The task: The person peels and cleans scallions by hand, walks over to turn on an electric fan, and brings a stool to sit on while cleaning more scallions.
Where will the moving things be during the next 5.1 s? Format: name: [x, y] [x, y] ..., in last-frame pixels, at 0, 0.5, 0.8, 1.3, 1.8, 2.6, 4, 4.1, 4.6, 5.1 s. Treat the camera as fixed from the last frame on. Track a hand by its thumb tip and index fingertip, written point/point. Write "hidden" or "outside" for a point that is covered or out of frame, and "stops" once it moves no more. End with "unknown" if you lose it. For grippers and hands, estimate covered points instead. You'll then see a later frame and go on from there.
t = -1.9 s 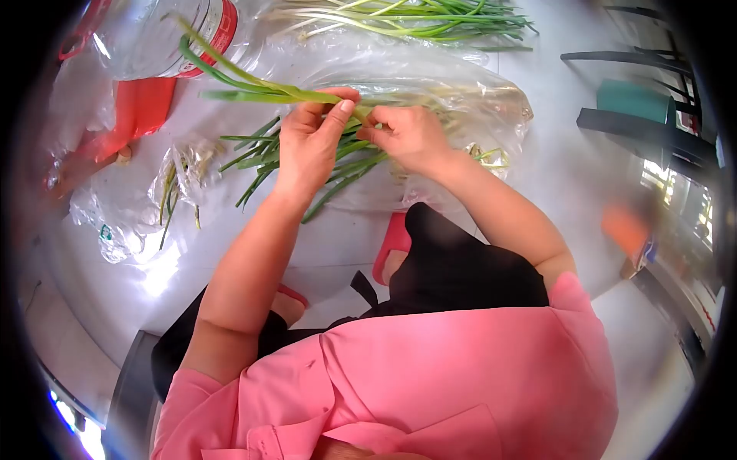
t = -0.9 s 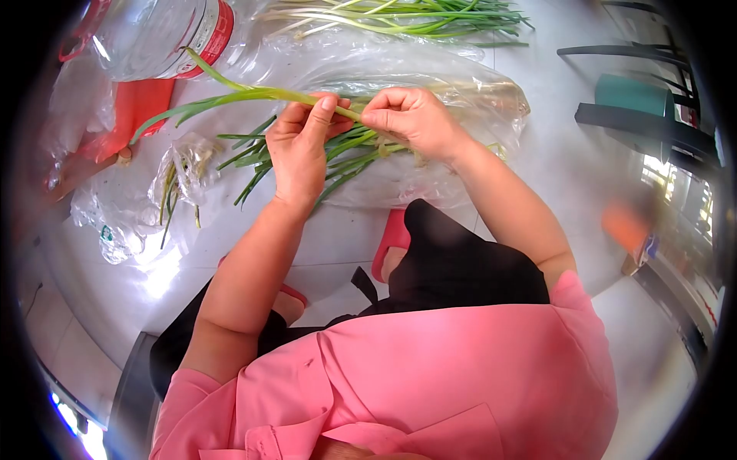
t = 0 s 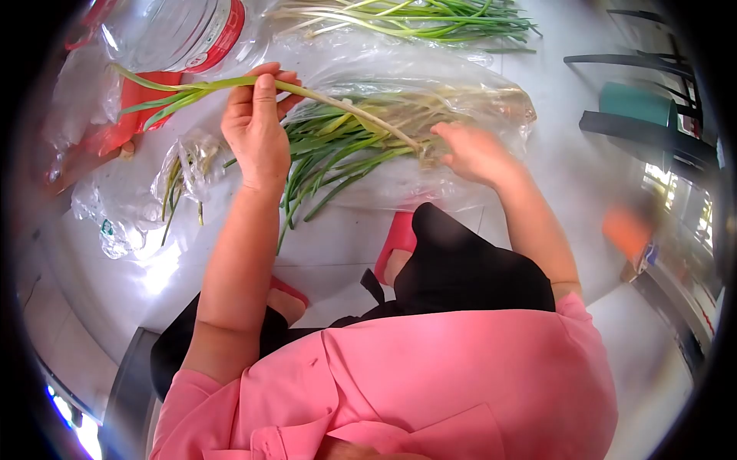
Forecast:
scallion with pale stalk: [279, 85] [269, 84] [275, 82] [312, 99] [314, 99] [281, 86] [302, 93] [302, 94] [288, 101] [289, 99]
left hand: [263, 76]/[276, 66] [240, 76]/[253, 64] [255, 76]/[267, 64] [333, 98]/[350, 88] [324, 94]/[343, 88] [288, 81]/[296, 83] [363, 111]/[365, 100] [383, 130]/[384, 119] [376, 129]/[375, 115] [393, 143]/[383, 114]
right hand: [440, 148]/[443, 138] [423, 129]/[417, 131] [452, 170]/[451, 166] [388, 131]/[390, 120] [400, 118]/[404, 114] [454, 132]/[459, 133] [424, 138]/[421, 141] [424, 142]/[424, 141] [417, 136]/[422, 133] [422, 120]/[421, 127]

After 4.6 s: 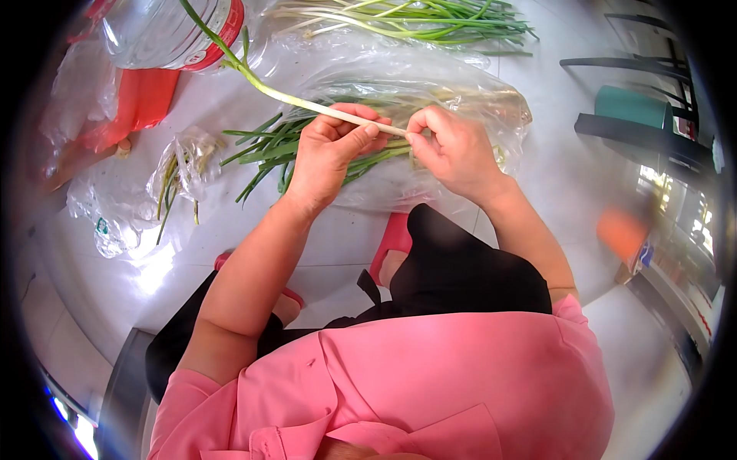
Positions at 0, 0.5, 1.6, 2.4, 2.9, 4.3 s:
scallion with pale stalk: [288, 99] [289, 98] [286, 79] [282, 98] [311, 64] [401, 140]
left hand: [375, 128]/[374, 115] [392, 143]/[382, 113] [379, 128]/[370, 121] [380, 129]/[375, 121] [374, 123]/[381, 124] [412, 148]/[416, 155]
right hand: [415, 136]/[420, 133] [421, 121]/[420, 128] [410, 150]/[410, 154] [421, 161]/[422, 156] [418, 186]/[410, 181] [420, 114]/[421, 114]

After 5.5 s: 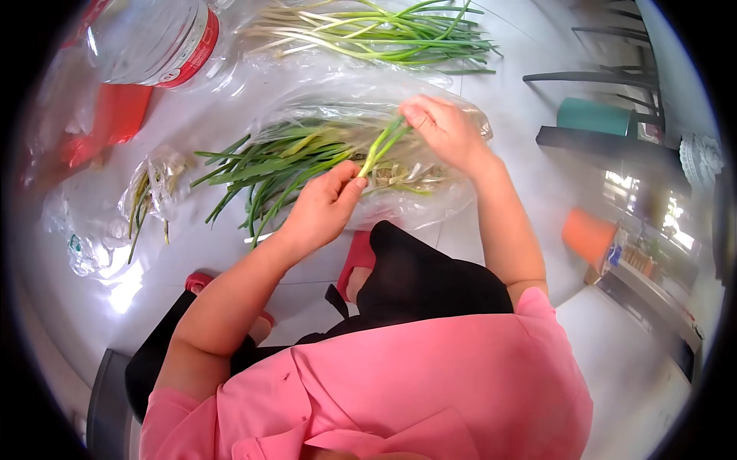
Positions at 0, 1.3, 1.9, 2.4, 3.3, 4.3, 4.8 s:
scallion with pale stalk: [364, 172] [364, 183] [401, 120] hidden hidden hidden hidden
scallion with long leaves and brownish skin: hidden hidden hidden hidden [333, 157] [304, 165] [304, 165]
left hand: [360, 182]/[356, 188] [363, 181]/[361, 193] [412, 133]/[392, 120] [454, 10]/outside [439, 277]/[428, 270] [317, 154]/[324, 150] [315, 150]/[319, 151]
right hand: [415, 108]/[417, 98] [405, 168]/[412, 174] [410, 178]/[414, 172] [403, 168]/[406, 162] [356, 157]/[355, 149] [389, 152]/[389, 149] [376, 185]/[378, 183]

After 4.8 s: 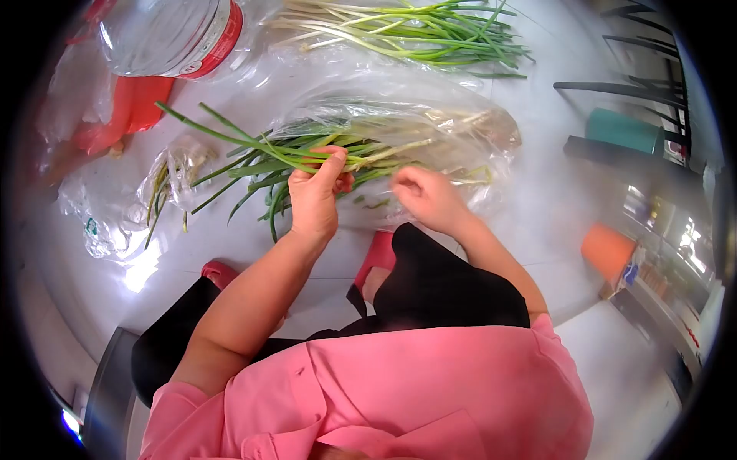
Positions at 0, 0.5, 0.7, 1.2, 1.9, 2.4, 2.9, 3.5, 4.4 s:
scallion with long leaves and brownish skin: [328, 166] [342, 183] [339, 181] [333, 177] [315, 155] [272, 107] [245, 126] [308, 105] [330, 117]
left hand: [340, 152]/[344, 152] [357, 170]/[360, 171] [353, 170]/[356, 170] [354, 156]/[360, 164] [292, 120]/[302, 137] [214, 83]/[230, 90] [205, 77]/[226, 98] [289, 113]/[306, 87] [321, 114]/[325, 110]
right hand: [400, 189]/[402, 188] [387, 175]/[386, 185] [405, 167]/[403, 175] [421, 184]/[423, 172] [453, 122]/[463, 111] [448, 122]/[456, 117] [421, 151]/[433, 124] [357, 120]/[348, 120] [343, 110]/[338, 109]

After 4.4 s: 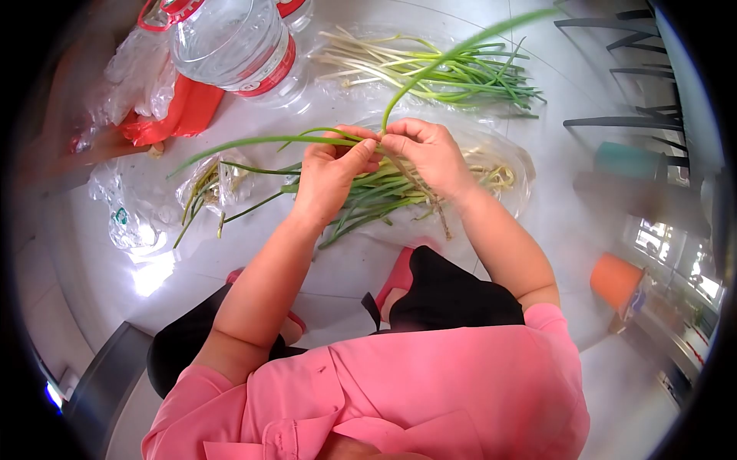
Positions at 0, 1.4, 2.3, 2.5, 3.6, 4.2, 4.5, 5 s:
scallion with long leaves and brownish skin: [378, 145] [360, 154] [344, 148] [327, 144] [366, 154] [362, 161] stops
left hand: [372, 142]/[374, 139] [352, 142]/[354, 147] [342, 138]/[343, 140] [323, 130]/[324, 132] [356, 158]/[361, 140] [357, 162]/[367, 136] [358, 173]/[371, 145] [361, 171]/[370, 154]
right hand: [388, 140]/[382, 139] [378, 163]/[378, 155] [413, 151]/[410, 152] [447, 168]/[451, 163] [385, 165]/[387, 157] [383, 169]/[380, 160] [386, 171]/[387, 166] [386, 168]/[385, 165]

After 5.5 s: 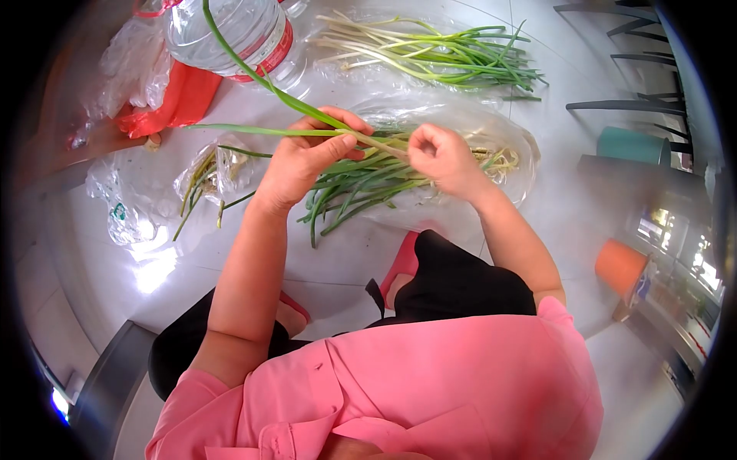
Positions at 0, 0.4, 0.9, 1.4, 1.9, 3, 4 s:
scallion with long leaves and brownish skin: [355, 136] [344, 128] [340, 129] [336, 133] [335, 139] [342, 133] [333, 131]
left hand: [355, 136]/[360, 126] [341, 126]/[348, 118] [360, 136]/[360, 127] [357, 139]/[361, 137] [356, 148]/[362, 143] [388, 152]/[383, 160] [361, 139]/[360, 148]
right hand: [414, 153]/[417, 153] [476, 181]/[478, 181] [396, 160]/[398, 156] [402, 155]/[397, 166] [401, 155]/[397, 165] [389, 148]/[388, 154] [470, 174]/[474, 175]

